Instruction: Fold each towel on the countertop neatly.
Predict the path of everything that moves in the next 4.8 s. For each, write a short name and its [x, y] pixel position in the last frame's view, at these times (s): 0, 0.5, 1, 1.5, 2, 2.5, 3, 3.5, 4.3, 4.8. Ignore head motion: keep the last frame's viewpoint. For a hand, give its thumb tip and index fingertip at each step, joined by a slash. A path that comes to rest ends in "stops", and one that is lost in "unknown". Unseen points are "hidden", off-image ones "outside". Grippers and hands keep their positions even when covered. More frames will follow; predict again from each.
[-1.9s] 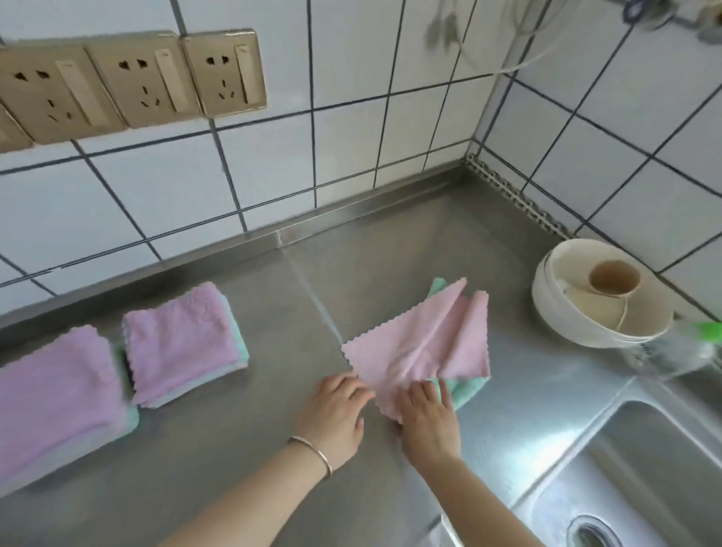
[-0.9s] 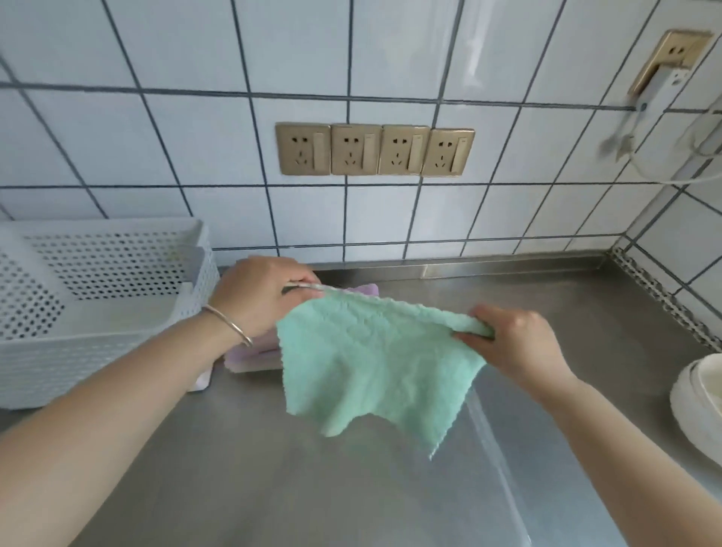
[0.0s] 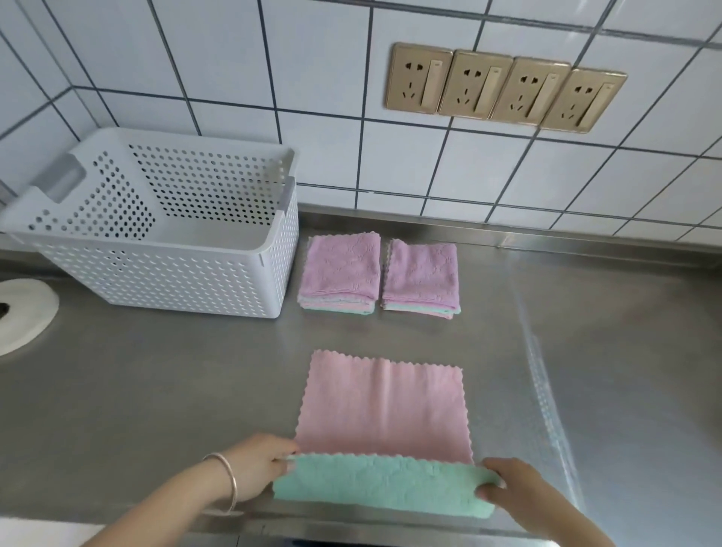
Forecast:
green and pink towel: [386, 438] [386, 408] [386, 404] [391, 401] [391, 400] [354, 394] [357, 396] [338, 395] [337, 399] [376, 341]
left hand: [297, 458]/[302, 461] [313, 361]/[309, 370] [315, 353]/[304, 352] [396, 421]/[394, 397] [407, 409]/[386, 356] [404, 368]/[394, 375] [352, 361]/[344, 374] [307, 368]/[301, 378] [306, 378]/[285, 380] [344, 318]/[335, 325]
right hand: [478, 492]/[484, 498] [461, 390]/[463, 396] [456, 382]/[464, 391] [451, 431]/[473, 433] [454, 434]/[459, 437] [387, 444]/[397, 416] [359, 444]/[363, 404] [375, 435]/[368, 377] [387, 392]/[388, 374] [411, 333]/[409, 342]

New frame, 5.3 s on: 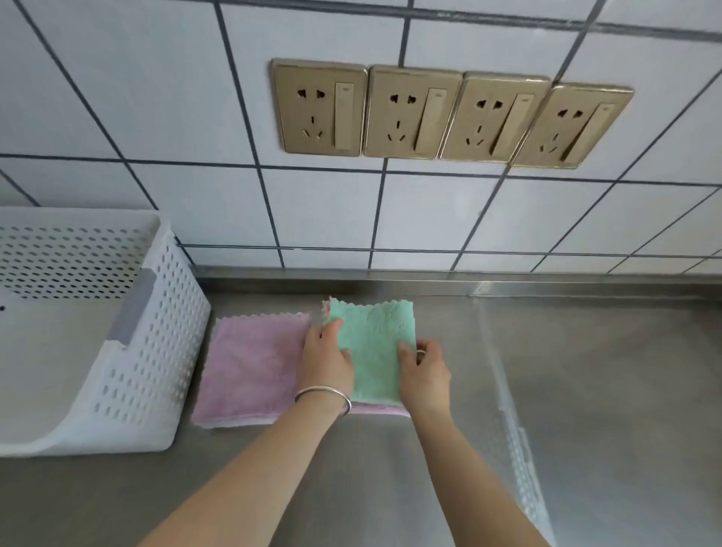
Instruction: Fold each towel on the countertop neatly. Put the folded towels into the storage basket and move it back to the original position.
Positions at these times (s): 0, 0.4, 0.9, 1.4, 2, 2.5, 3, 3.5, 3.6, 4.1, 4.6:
green and pink towel: [372, 350] [376, 357] [380, 365] [276, 260] outside [50, 333] [34, 332] [22, 328] [27, 327] [39, 331] [17, 330]
purple-topped stack of folded towels: [378, 409] [378, 409] [386, 422] outside outside outside outside outside outside outside outside
left hand: [339, 345]/[338, 315] [344, 355]/[341, 322] [364, 365]/[339, 358] [229, 262]/[224, 233] outside [4, 320]/[13, 318] outside outside outside [11, 350]/[22, 294] [26, 348]/[28, 299]
right hand: [406, 341]/[409, 344] [413, 354]/[418, 352] [396, 349]/[405, 370] [297, 230]/[306, 246] outside [48, 324]/[86, 342] [64, 314]/[101, 309] [76, 321]/[47, 321] [83, 327]/[60, 330] [70, 331]/[87, 344] [18, 316]/[51, 289]

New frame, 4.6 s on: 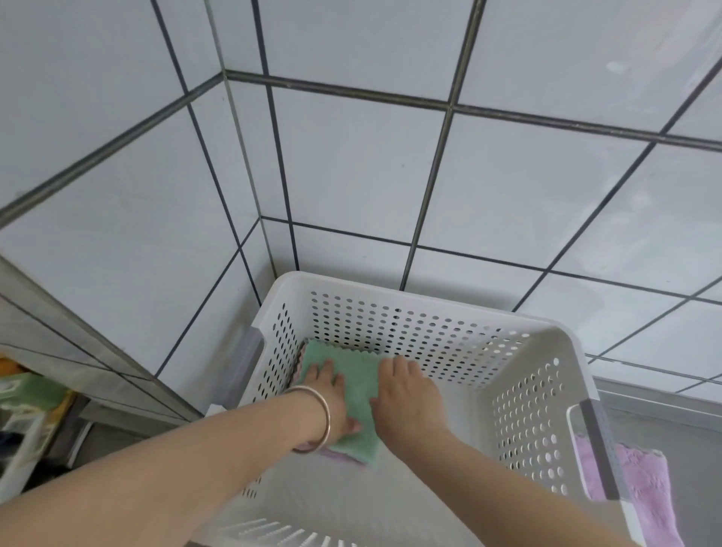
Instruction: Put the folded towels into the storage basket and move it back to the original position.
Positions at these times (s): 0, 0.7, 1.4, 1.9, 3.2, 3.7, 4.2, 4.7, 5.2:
purple-topped stack of folded towels: [639, 489] [639, 489] [610, 505] [615, 513] hidden hidden [436, 421] [423, 424] [432, 426]
left hand: [356, 421]/[339, 361] [405, 358]/[393, 344] [624, 504]/[548, 462] [608, 482]/[547, 499] unknown
right hand: [368, 392]/[383, 364] [391, 374]/[390, 347] [624, 489]/[630, 505] [620, 482]/[606, 506] unknown

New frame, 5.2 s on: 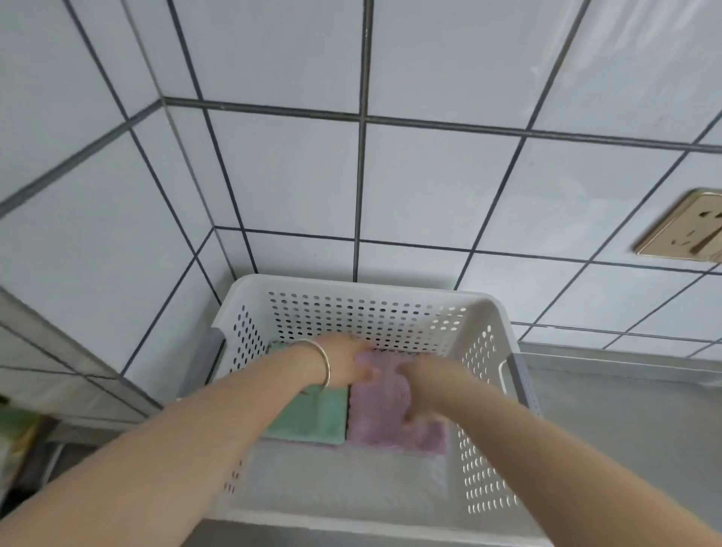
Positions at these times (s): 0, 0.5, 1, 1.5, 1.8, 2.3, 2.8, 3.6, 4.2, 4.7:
white perforated storage basket: [361, 412] [363, 424] [426, 476] outside hidden hidden hidden hidden hidden hidden
left hand: [376, 373]/[374, 342] [230, 377]/[208, 334] [231, 392]/[241, 372] outside outside unknown
right hand: [402, 414]/[397, 372] [503, 392]/[507, 373] [639, 456]/[652, 482] unknown

